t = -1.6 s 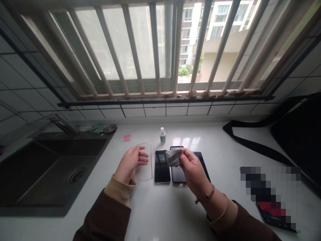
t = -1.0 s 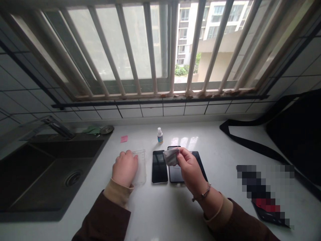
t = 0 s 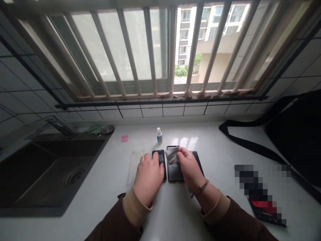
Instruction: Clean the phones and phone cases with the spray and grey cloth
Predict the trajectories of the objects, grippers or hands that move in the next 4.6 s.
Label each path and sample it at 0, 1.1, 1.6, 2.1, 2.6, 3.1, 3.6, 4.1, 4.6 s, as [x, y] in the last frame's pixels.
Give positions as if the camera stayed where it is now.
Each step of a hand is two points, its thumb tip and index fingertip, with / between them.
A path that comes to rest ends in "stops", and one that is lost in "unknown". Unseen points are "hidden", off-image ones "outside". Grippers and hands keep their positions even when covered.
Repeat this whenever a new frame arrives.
lilac phone with black screen: [160, 163] [160, 158] [158, 155] [167, 168] [160, 166] [162, 167] [150, 157] [160, 163] [150, 156]
grey cloth: [172, 155] [170, 157] [177, 150] [173, 142] [162, 152] [167, 146] [149, 169] [168, 148] [152, 167]
left hand: [160, 164]/[157, 157] [168, 159]/[155, 148] [155, 148]/[167, 149] [167, 153]/[177, 152] [160, 151]/[169, 145] [164, 151]/[171, 145] [150, 150]/[161, 150] [163, 149]/[170, 144] [148, 148]/[160, 149]
right hand: [175, 152]/[172, 151] [174, 153]/[171, 153] [181, 147]/[180, 146] [179, 149]/[173, 142] [169, 161]/[158, 153] [174, 157]/[165, 145] [161, 174]/[146, 170] [173, 156]/[163, 145] [156, 181]/[149, 166]

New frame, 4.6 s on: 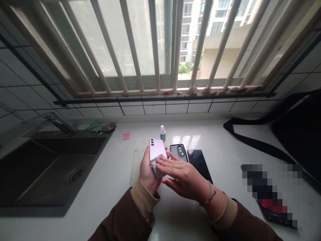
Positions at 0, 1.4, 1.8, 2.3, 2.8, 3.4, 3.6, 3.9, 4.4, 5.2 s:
lilac phone with black screen: [158, 155] [172, 160] [175, 169] [173, 165] [169, 170] [170, 166] [173, 169] [167, 162] [163, 160] [153, 154]
grey cloth: [158, 167] [175, 143] [178, 146] [179, 146] [172, 147] [170, 153] [176, 145] [164, 157] [163, 156] [168, 151]
left hand: [152, 147]/[165, 147] [167, 146]/[176, 141] [175, 152]/[181, 150] [173, 151]/[179, 147] [175, 153]/[178, 150] [168, 147]/[177, 146] [169, 147]/[179, 146] [163, 145]/[170, 148] [163, 146]/[164, 147] [133, 146]/[149, 140]
right hand: [163, 181]/[155, 166] [175, 156]/[173, 141] [184, 151]/[178, 140] [186, 148]/[180, 141] [179, 157]/[171, 148] [175, 163]/[167, 153] [179, 157]/[172, 146] [170, 174]/[162, 158] [167, 171]/[160, 156] [171, 156]/[166, 149]

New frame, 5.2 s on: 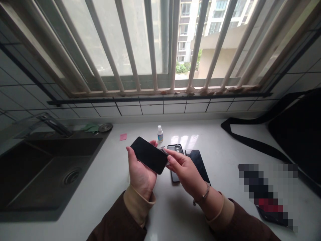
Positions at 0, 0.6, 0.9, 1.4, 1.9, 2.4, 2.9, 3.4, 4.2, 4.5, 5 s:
lilac phone with black screen: [149, 155] [139, 155] [151, 156] [155, 160] [162, 163] [165, 164] [167, 164] [169, 167] [170, 176] [172, 178] [169, 175]
grey cloth: [165, 152] [159, 169] [167, 159] [164, 157] [166, 152] [168, 149] [168, 147] [170, 151] hidden hidden [169, 150]
left hand: [128, 147]/[146, 141] [137, 150]/[136, 143] [157, 151]/[154, 147] [144, 149]/[154, 146] [147, 147]/[162, 146] [150, 147]/[165, 143] [152, 145]/[167, 142] [155, 146]/[176, 150] [162, 150]/[184, 183] [164, 152]/[184, 183] [165, 152]/[181, 179]
right hand: [168, 157]/[162, 150] [166, 157]/[157, 160] [172, 152]/[164, 151] [167, 158]/[161, 153] [170, 155]/[164, 150] [170, 155]/[166, 148] [172, 154]/[166, 146] [173, 153]/[167, 148] [176, 154]/[168, 149] [175, 156]/[167, 150] [177, 153]/[170, 147]

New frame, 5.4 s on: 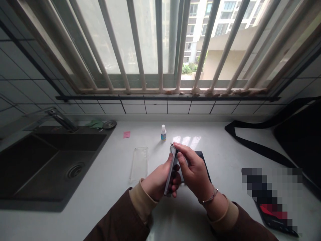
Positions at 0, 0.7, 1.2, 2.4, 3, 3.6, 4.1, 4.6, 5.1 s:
lilac phone with black screen: [171, 172] [163, 158] [163, 156] [167, 164] [171, 170] [160, 157] [160, 155] [162, 157] [162, 161]
grey cloth: [173, 148] [165, 168] [165, 158] [170, 145] [173, 143] [171, 154] [173, 166] [177, 180] [177, 181]
left hand: [172, 150]/[180, 172] [162, 147]/[169, 162] [163, 146]/[173, 153] [160, 147]/[179, 144] [163, 147]/[177, 143] [153, 144]/[166, 146] [153, 144]/[165, 148] [155, 144]/[161, 149] [160, 150]/[158, 153]
right hand: [180, 156]/[174, 146] [169, 182]/[161, 181] [170, 172]/[162, 165] [167, 174]/[163, 151] [171, 166]/[165, 150] [170, 166]/[164, 163] [169, 169]/[176, 180] [171, 161]/[176, 174] [168, 165]/[173, 175]

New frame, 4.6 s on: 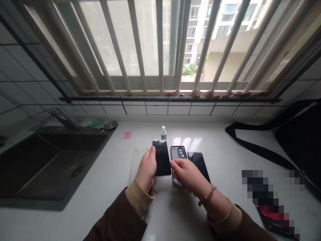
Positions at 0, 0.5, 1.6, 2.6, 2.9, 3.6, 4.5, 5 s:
lilac phone with black screen: [161, 158] [162, 162] [163, 160] [156, 153] stops
black-rimmed translucent phone case: [179, 157] [179, 157] [179, 157] [180, 160] [174, 158] [175, 176] [170, 172] [174, 179]
grey cloth: [176, 181] [177, 182] [174, 184] [174, 187] [174, 188] [190, 164] [179, 153] [168, 156]
left hand: [155, 145]/[161, 149] [160, 151]/[158, 154] [167, 158]/[157, 147] [168, 153]/[163, 147] [170, 150]/[169, 146] [169, 152]/[179, 155] [163, 149]/[172, 149] [159, 146]/[177, 148]
right hand: [170, 162]/[175, 175] [167, 166]/[172, 176] [170, 168]/[169, 175] [175, 170]/[177, 175] [169, 171]/[173, 178] [192, 144]/[194, 152] [182, 147]/[176, 147] [175, 161]/[165, 151]

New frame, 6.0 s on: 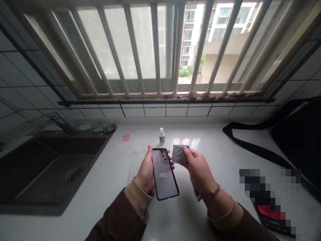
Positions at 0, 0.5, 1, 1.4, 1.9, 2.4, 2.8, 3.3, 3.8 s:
black-rimmed translucent phone case: [164, 174] [170, 183] [170, 185] [170, 181] [161, 171] [158, 169] [154, 166] [169, 182] [155, 168]
grey cloth: [180, 155] [164, 161] [164, 163] [167, 158] [163, 163] [158, 168] [158, 171] [166, 159] [155, 175]
left hand: [152, 146]/[169, 151] [159, 149]/[175, 154] [161, 150]/[174, 154] [159, 148]/[174, 150] [145, 146]/[162, 147] [145, 145]/[161, 147] [138, 147]/[155, 147] [161, 149]/[174, 149] [142, 145]/[158, 148]
right hand: [184, 147]/[175, 149] [169, 166]/[159, 161] [168, 167]/[158, 159] [172, 163]/[163, 156] [170, 167]/[160, 166] [165, 176]/[152, 173] [166, 177]/[153, 174] [173, 166]/[160, 157] [163, 181]/[150, 183]

